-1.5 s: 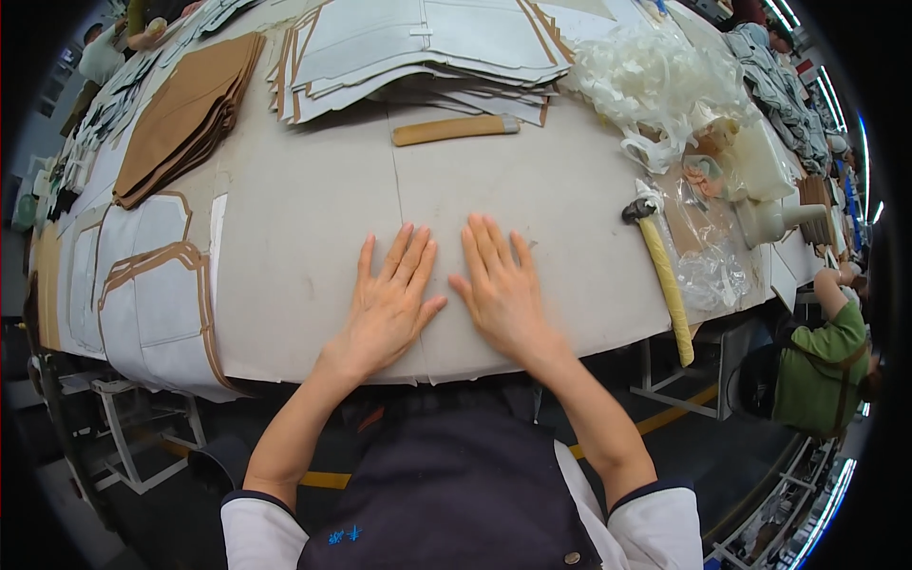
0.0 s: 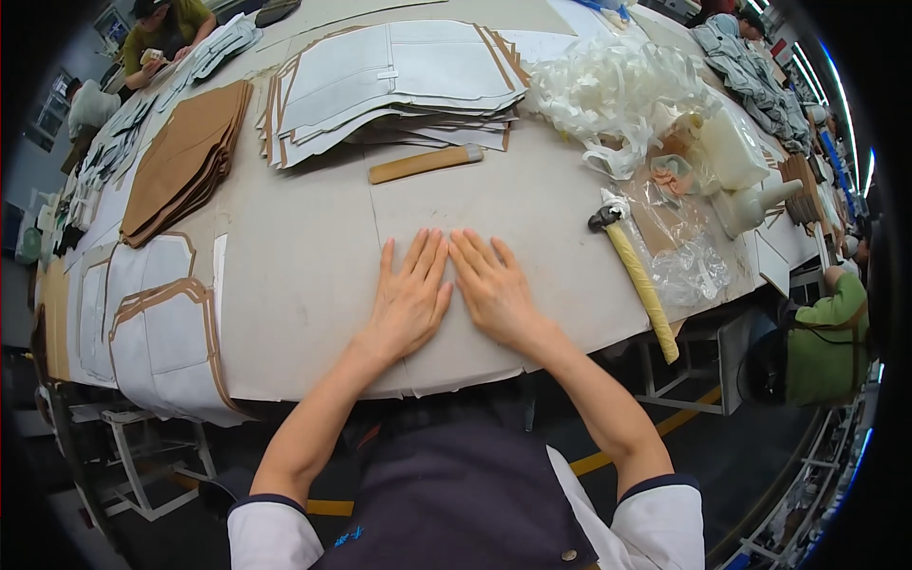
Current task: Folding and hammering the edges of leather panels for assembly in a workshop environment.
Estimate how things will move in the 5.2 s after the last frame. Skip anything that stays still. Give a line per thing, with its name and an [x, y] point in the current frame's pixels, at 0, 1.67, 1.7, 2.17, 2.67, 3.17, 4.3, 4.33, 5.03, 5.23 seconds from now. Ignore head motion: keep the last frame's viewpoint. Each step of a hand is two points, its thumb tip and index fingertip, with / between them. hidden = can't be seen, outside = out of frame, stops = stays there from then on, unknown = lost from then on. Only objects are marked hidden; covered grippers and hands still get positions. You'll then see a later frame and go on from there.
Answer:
white-backed leather panel with brown edges: [389, 54] [389, 54] [389, 54] [389, 54] [389, 54] [392, 49] [408, 329] [413, 327] [411, 294] [408, 289]
left hand: [446, 277]/[442, 232] [592, 486]/[629, 458] [582, 432]/[611, 395] [589, 514]/[585, 499] [390, 206]/[398, 191] [367, 106]/[381, 108] [310, 249]/[319, 235] [318, 244]/[328, 230] [395, 227]/[396, 218] [395, 229]/[396, 220]
right hand: [463, 271]/[455, 234] [745, 351]/[769, 316] [743, 355]/[768, 322] [707, 299]/[722, 257] [441, 118]/[442, 91] [453, 67]/[438, 61] [439, 235]/[428, 210] [432, 219]/[420, 195] [424, 225]/[419, 217] [425, 224]/[417, 216]

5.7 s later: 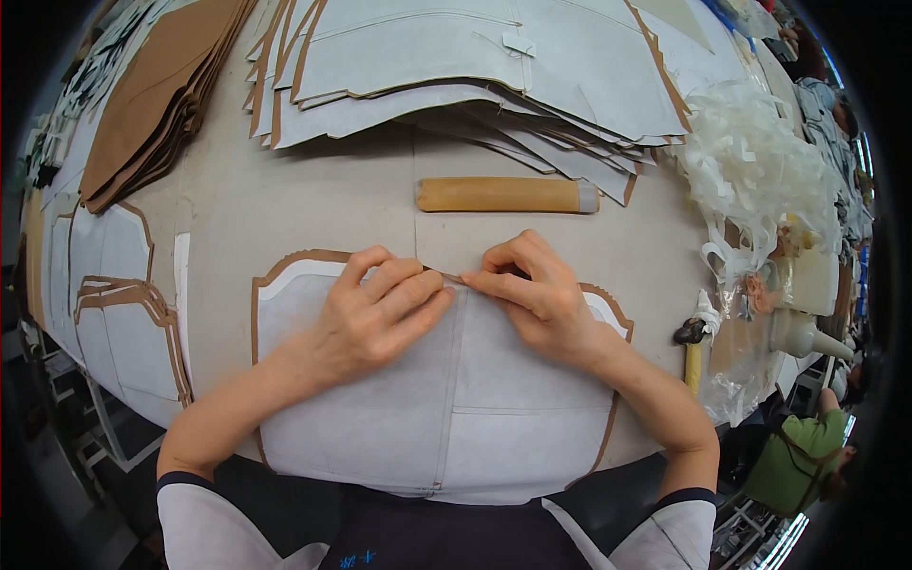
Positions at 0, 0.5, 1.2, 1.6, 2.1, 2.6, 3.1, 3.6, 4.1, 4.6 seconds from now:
white-backed leather panel with brown edges: [450, 388] [452, 379] [453, 362] [456, 358] [460, 372] [466, 392] [484, 407] [513, 423] [535, 418] [539, 410]
left hand: [423, 307]/[445, 292] [421, 292]/[442, 269] [406, 305]/[439, 278] [410, 305]/[441, 280] [428, 307]/[458, 278] [435, 305]/[460, 278] [436, 309]/[464, 276] [522, 313]/[550, 275] [586, 309]/[610, 281] [585, 309]/[600, 306]
right hand: [496, 292]/[471, 278] [502, 297]/[472, 275] [492, 311]/[479, 281] [496, 319]/[486, 290] [488, 308]/[474, 282] [502, 302]/[481, 276] [534, 316]/[527, 282] [578, 312]/[575, 283] [606, 325]/[619, 299] [609, 326]/[611, 321]

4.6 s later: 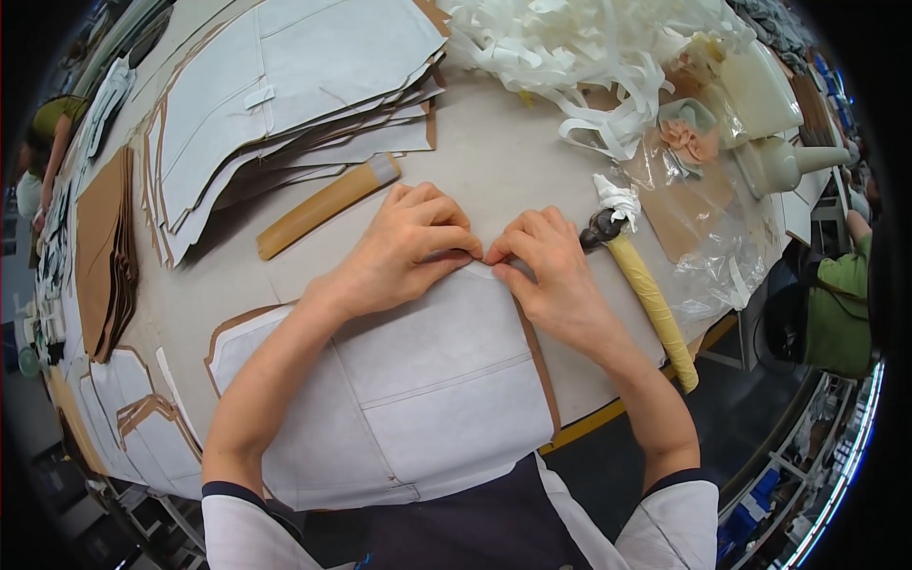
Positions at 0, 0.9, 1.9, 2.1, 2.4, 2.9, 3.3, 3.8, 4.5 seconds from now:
flat bamboo folding tool with taped end: [328, 204] [328, 204] [329, 206] [394, 180] [559, 220] [546, 195] [534, 187] [500, 161] [467, 156]
left hand: [461, 265]/[473, 256] [417, 271]/[428, 235] [418, 294]/[428, 264] [414, 299]/[424, 272] [425, 300]/[435, 273] [449, 306]/[451, 265] [444, 310]/[453, 270] [445, 309]/[444, 266] [443, 316]/[445, 278]
right hand: [501, 270]/[496, 264] [496, 283]/[484, 255] [316, 230]/[297, 206] [377, 209]/[357, 175] [532, 250]/[505, 224] [522, 256]/[487, 257] [519, 254]/[483, 251] [501, 245]/[469, 246] [491, 241]/[455, 245]

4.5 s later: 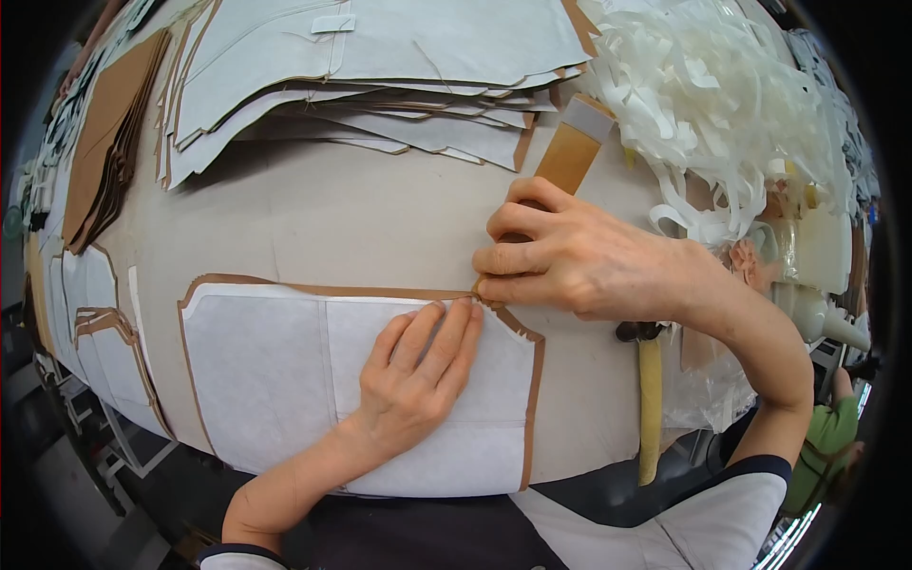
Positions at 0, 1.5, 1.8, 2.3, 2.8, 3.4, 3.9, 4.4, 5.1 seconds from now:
white-backed leather panel with brown edges: [346, 395] [338, 397] [323, 393] [286, 393] [284, 401] [276, 396] [267, 391] [272, 390] [305, 387]
flat bamboo folding tool with taped end: [549, 192] [410, 218] [386, 206] [392, 189] stops
left hand: [452, 346]/[471, 311] [330, 353]/[314, 318] [323, 351]/[303, 315] [204, 316]/[182, 284] [227, 339]/[202, 314] [229, 335]/[203, 307] [225, 338]/[200, 312] [223, 335]/[200, 297] [213, 335]/[195, 305]
right hand: [535, 295]/[497, 284] [395, 275]/[359, 260] [374, 256]/[335, 241] [218, 288]/[220, 264] [219, 287]/[215, 287] [221, 293]/[211, 295] [233, 296]/[205, 303] [231, 284]/[210, 287] [315, 218]/[286, 183]

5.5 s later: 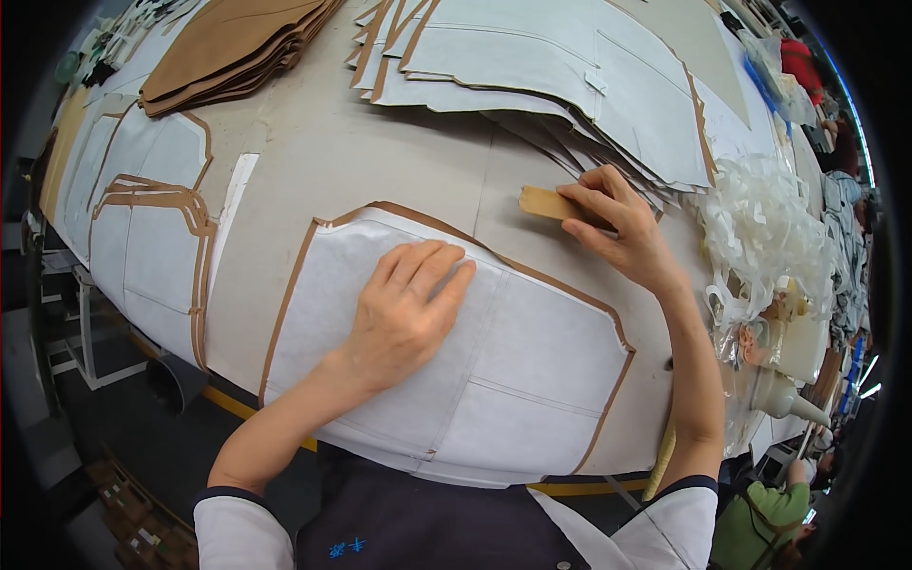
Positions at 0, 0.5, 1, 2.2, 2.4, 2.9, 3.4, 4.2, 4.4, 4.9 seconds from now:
white-backed leather panel with brown edges: [456, 356] [467, 362] [465, 366] [444, 354] [437, 360] [448, 364] [462, 371] [470, 370] stops
flat bamboo folding tool with taped end: [589, 212] [565, 226] stops
left hand: [442, 291]/[462, 259] [455, 256]/[474, 231] [447, 269]/[484, 250] [372, 232]/[374, 184] [392, 225]/[403, 208] [383, 227]/[411, 214] [419, 257]/[444, 228] [447, 286]/[491, 256] [440, 279]/[482, 248] [436, 285]/[492, 261]
right hand: [565, 234]/[563, 197] [492, 274]/[490, 247] [528, 295]/[524, 257] [426, 236]/[424, 217] [422, 230]/[418, 216] [443, 260]/[431, 222] [504, 284]/[489, 248] [529, 307]/[522, 272] [524, 313]/[519, 274] [517, 312]/[520, 276]

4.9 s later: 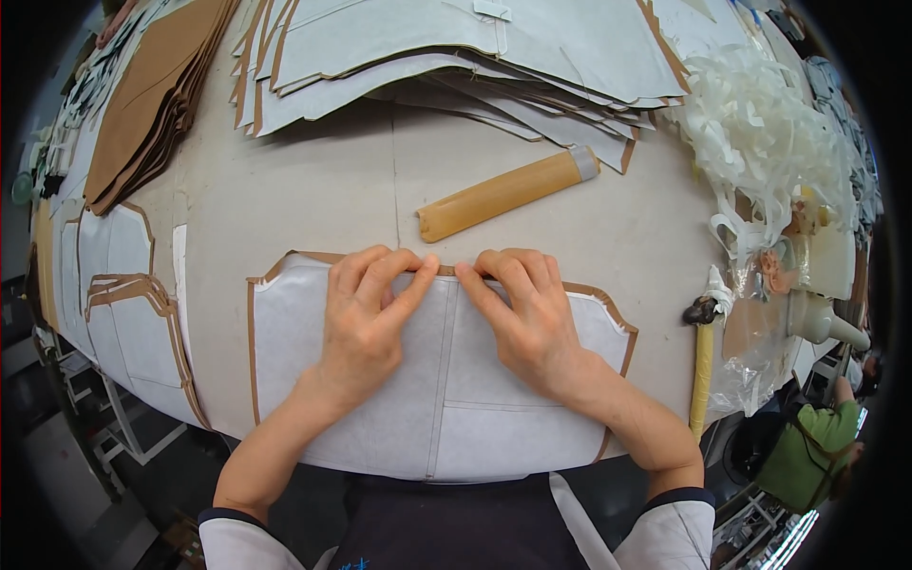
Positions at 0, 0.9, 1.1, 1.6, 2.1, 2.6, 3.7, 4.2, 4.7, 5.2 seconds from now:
white-backed leather panel with brown edges: [440, 379] [443, 382] [442, 382] [441, 383] [442, 387] [429, 380] [401, 365] [397, 365] [386, 363] [380, 362]
flat bamboo folding tool with taped end: [507, 192] [507, 192] [507, 192] [507, 192] [507, 192] [515, 194] [380, 157] [356, 148] [327, 146] [301, 153]
left hand: [385, 300]/[434, 259] [395, 302]/[434, 267] [397, 302]/[436, 270] [408, 305]/[440, 271] [412, 298]/[450, 265] [359, 341]/[376, 308] [367, 329]/[334, 275] [369, 331]/[334, 277] [369, 331]/[337, 279] [368, 332]/[340, 284]
right hand: [481, 307]/[470, 268] [481, 303]/[472, 266] [485, 305]/[472, 266] [503, 311]/[486, 285] [496, 304]/[480, 272] [481, 228]/[457, 189] [378, 230]/[339, 232] [357, 228]/[327, 230] [331, 229]/[320, 228] [322, 235]/[330, 229]

